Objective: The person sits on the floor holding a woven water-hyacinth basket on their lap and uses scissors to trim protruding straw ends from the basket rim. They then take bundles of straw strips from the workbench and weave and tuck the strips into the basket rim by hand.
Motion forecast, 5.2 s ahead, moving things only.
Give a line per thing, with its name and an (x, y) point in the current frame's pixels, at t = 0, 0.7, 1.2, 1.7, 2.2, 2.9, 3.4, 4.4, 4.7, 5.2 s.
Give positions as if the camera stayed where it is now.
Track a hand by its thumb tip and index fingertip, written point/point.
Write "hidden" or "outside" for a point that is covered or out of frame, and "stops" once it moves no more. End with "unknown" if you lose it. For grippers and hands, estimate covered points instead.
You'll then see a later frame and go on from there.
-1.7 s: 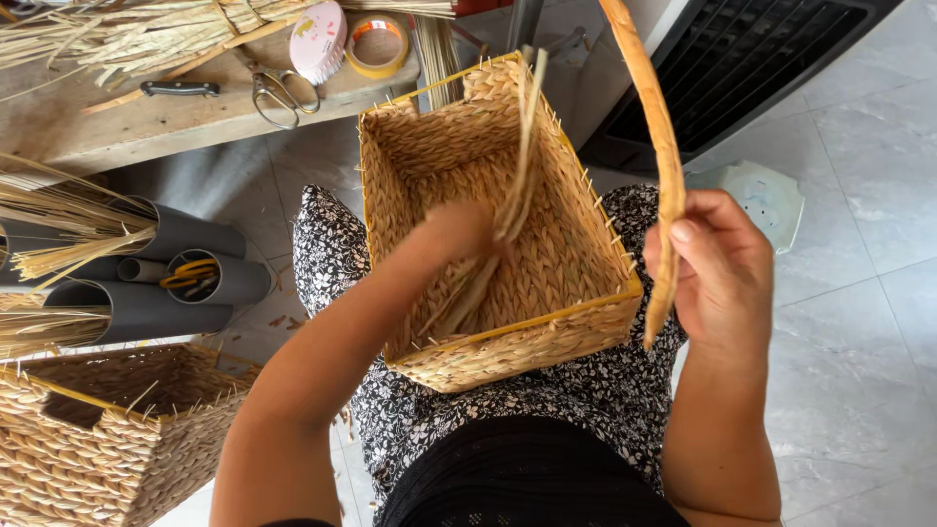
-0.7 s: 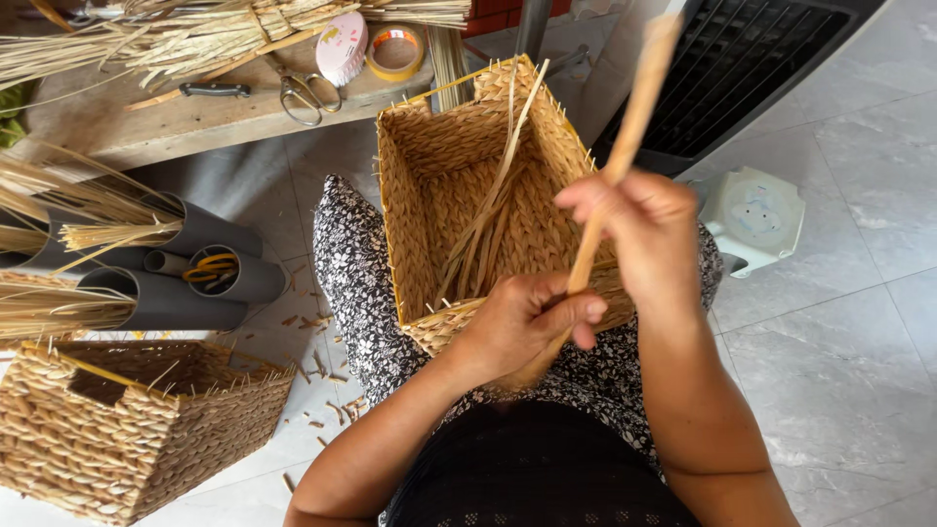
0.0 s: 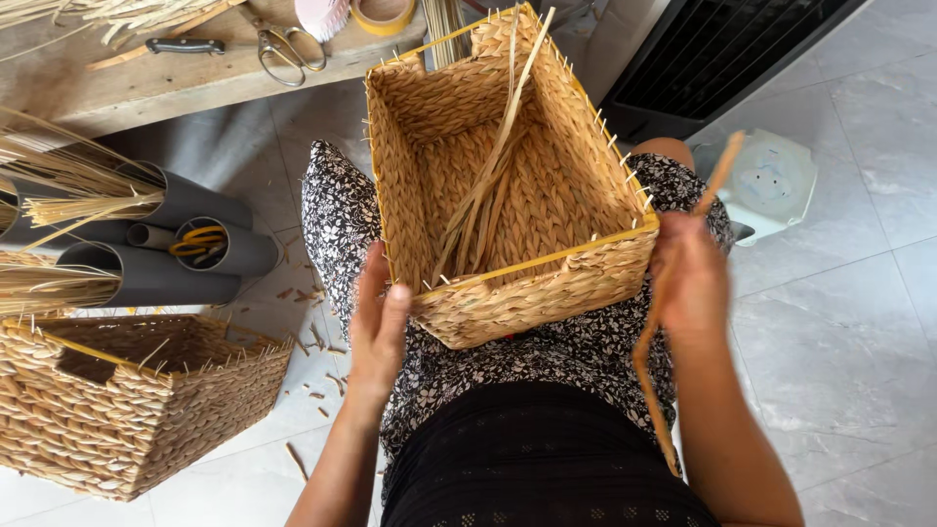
woven basket with yellow rim: (505, 183) (519, 183) (534, 168) (530, 164) stops
long orange-brown water-hyacinth strip: (656, 305) (709, 297) (659, 314) (690, 337) (569, 328) (569, 335) (565, 335) (557, 343) stops
left hand: (407, 282)/(369, 242) (403, 285)/(380, 258) (445, 266)/(445, 257) (453, 258)/(439, 244) (457, 262)/(453, 249) (454, 262)/(451, 236) (461, 269)/(457, 248) (459, 268)/(449, 232) (453, 260)/(449, 247) (457, 266)/(457, 235)
right hand: (698, 214)/(668, 220) (743, 242)/(736, 213) (698, 252)/(688, 253) (743, 259)/(730, 242) (575, 292)/(550, 272) (569, 283)/(541, 270) (568, 281)/(542, 270) (536, 300)/(515, 270) (553, 302)/(530, 277) (549, 303)/(525, 280)

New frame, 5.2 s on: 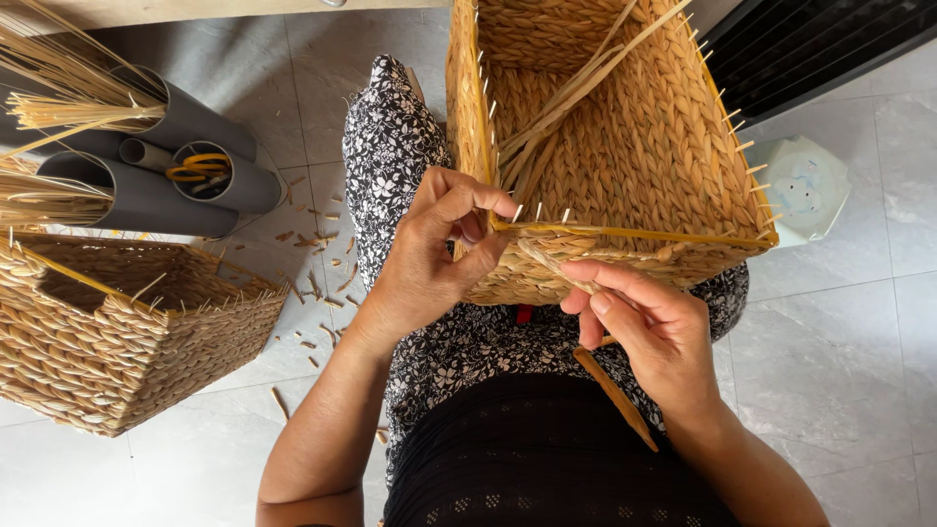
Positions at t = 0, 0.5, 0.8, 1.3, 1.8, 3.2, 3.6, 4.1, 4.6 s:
long orange-brown water-hyacinth strip: (600, 340) (597, 338) (592, 339) (582, 339) (576, 317) (565, 302) (566, 313) (562, 302) (563, 292)
left hand: (505, 242)/(512, 208) (508, 237)/(508, 212) (498, 239)/(505, 216) (497, 240)/(500, 206) (500, 242)/(502, 204) (518, 206)/(505, 201) (499, 211)/(496, 211) (495, 214)/(490, 205) (492, 222)/(485, 219)
right hand: (596, 296)/(574, 267) (590, 295)/(567, 265) (589, 292)/(567, 263) (571, 291)/(552, 253) (549, 286)/(532, 245) (527, 267)/(517, 231) (508, 274)/(506, 221) (515, 269)/(513, 224) (520, 253)/(534, 248)

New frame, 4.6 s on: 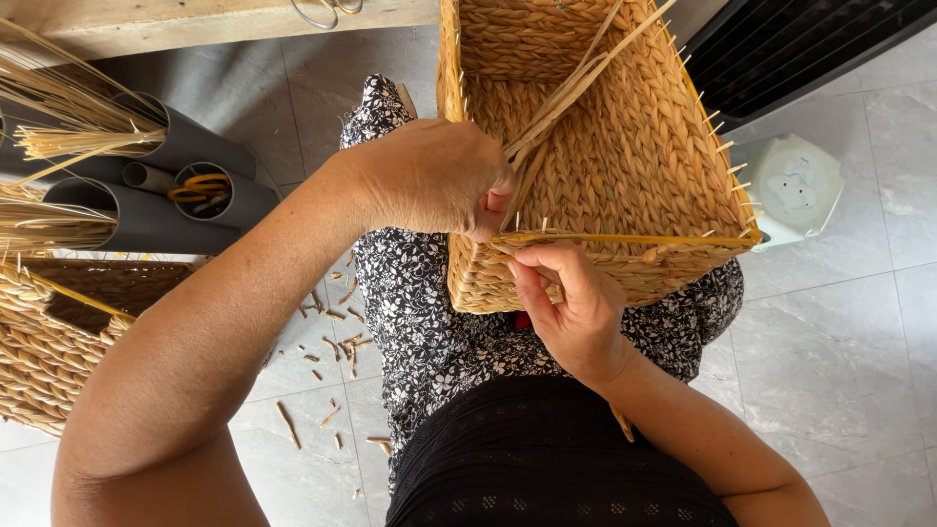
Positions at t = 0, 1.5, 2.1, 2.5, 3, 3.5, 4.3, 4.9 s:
long orange-brown water-hyacinth strip: (556, 297) (594, 314) (605, 311) (555, 317) (613, 304) (613, 298) (529, 292) (476, 285)
left hand: (484, 231)/(477, 229) (477, 238)/(477, 227) (458, 236)/(459, 235) (460, 237)/(456, 234) (466, 238)/(462, 239) (460, 242)/(458, 242) (458, 238)/(458, 238) (476, 250)/(483, 238)
right hand: (512, 260)/(525, 255) (495, 228)/(509, 228) (534, 267)/(565, 245) (506, 299)/(519, 300) (501, 222)/(502, 225) (502, 231)/(507, 232) (509, 272)/(518, 271) (491, 338)/(472, 314)

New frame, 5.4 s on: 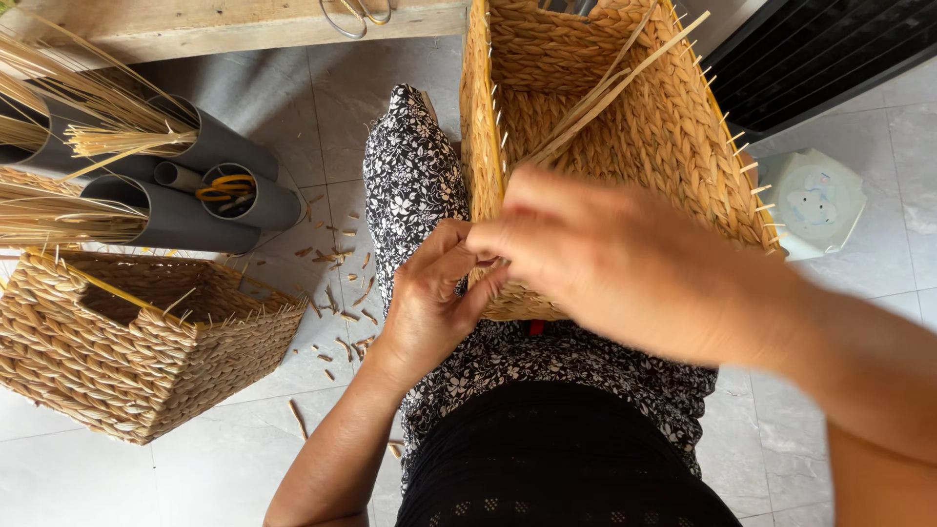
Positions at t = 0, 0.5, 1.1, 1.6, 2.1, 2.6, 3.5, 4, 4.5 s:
woven basket with yellow rim: (615, 158) (612, 157) (619, 167) (617, 171) (613, 173) stops
long orange-brown water-hyacinth strip: (505, 249) (591, 96) (560, 89) (561, 100) (534, 112) (534, 123) (521, 126) (527, 133) (545, 134)
left hand: (509, 264)/(507, 251) (513, 247)/(507, 243) (512, 247)/(505, 240) (512, 270)/(502, 251) (505, 269)/(499, 245) (509, 273)/(492, 253) (500, 276)/(487, 253) (504, 276)/(491, 251) (506, 277)/(497, 253)
right hand: (516, 263)/(490, 248) (612, 3)/(596, 33) (537, 129)/(519, 139) (523, 173)/(508, 177) (513, 186)/(499, 192) (511, 212)/(500, 212) (491, 258)/(483, 241) (501, 256)/(498, 242) (507, 246)/(496, 234)

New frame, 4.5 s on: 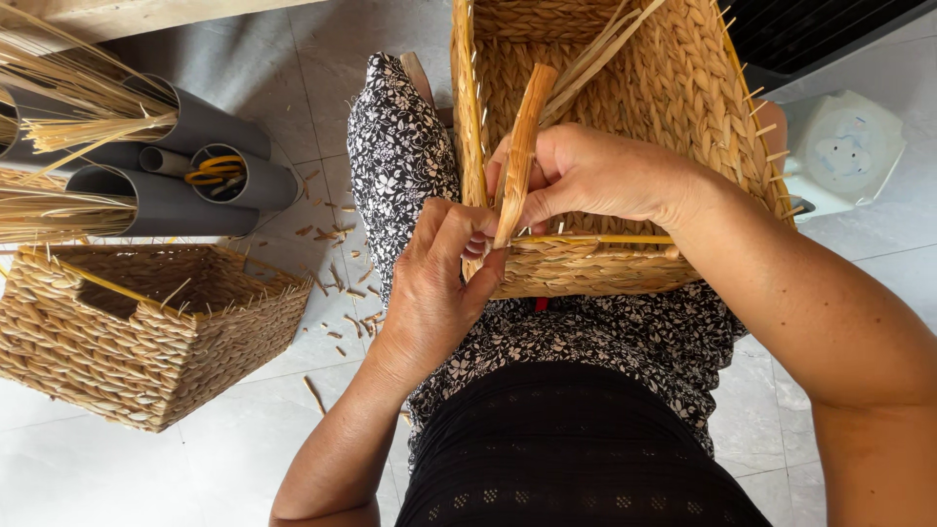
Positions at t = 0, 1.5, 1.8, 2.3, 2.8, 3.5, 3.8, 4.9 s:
long orange-brown water-hyacinth strip: (536, 91) (506, 103) (521, 106) (531, 103) (495, 114) (519, 152) (520, 152) (557, 398)
left hand: (501, 252)/(489, 228) (495, 242)/(490, 228) (499, 244)/(491, 225) (505, 256)/(494, 228) (505, 256)/(489, 226) (502, 229)/(499, 230) (500, 226)/(497, 222) (501, 242)/(514, 214)
right hand: (500, 220)/(489, 206) (508, 227)/(501, 231) (512, 231)/(504, 235) (516, 225)/(499, 228) (506, 228)/(486, 225) (519, 280)/(532, 257) (495, 276)/(508, 277) (570, 450)/(583, 436)

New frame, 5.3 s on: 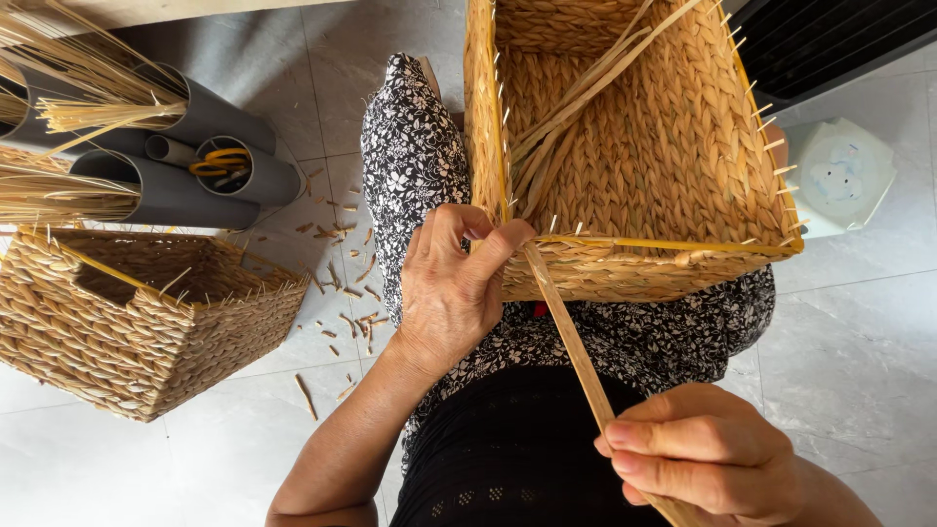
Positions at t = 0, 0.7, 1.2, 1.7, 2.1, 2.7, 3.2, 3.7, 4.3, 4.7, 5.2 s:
long orange-brown water-hyacinth strip: (600, 410) (562, 414) (602, 406) (580, 407) (628, 381) (665, 82) (541, 30) (585, 57) (570, 67) (548, 82) (535, 94)
left hand: (498, 252)/(523, 229) (528, 229)/(522, 227) (524, 245)/(511, 230) (528, 228)/(520, 229) (517, 235)/(519, 227) (515, 242)/(522, 224) (524, 236)/(518, 236) (522, 253)/(515, 237) (509, 255)/(500, 241) stops
right hand: (620, 472)/(629, 464) (592, 240)/(583, 220) (544, 249)/(551, 227) (562, 269)/(552, 263) (564, 348)/(553, 330) (555, 153)/(533, 154) (556, 11)/outside (586, 27)/(567, 72) (564, 48)/(543, 87) (545, 69)/(528, 101) (533, 77)/(521, 115)

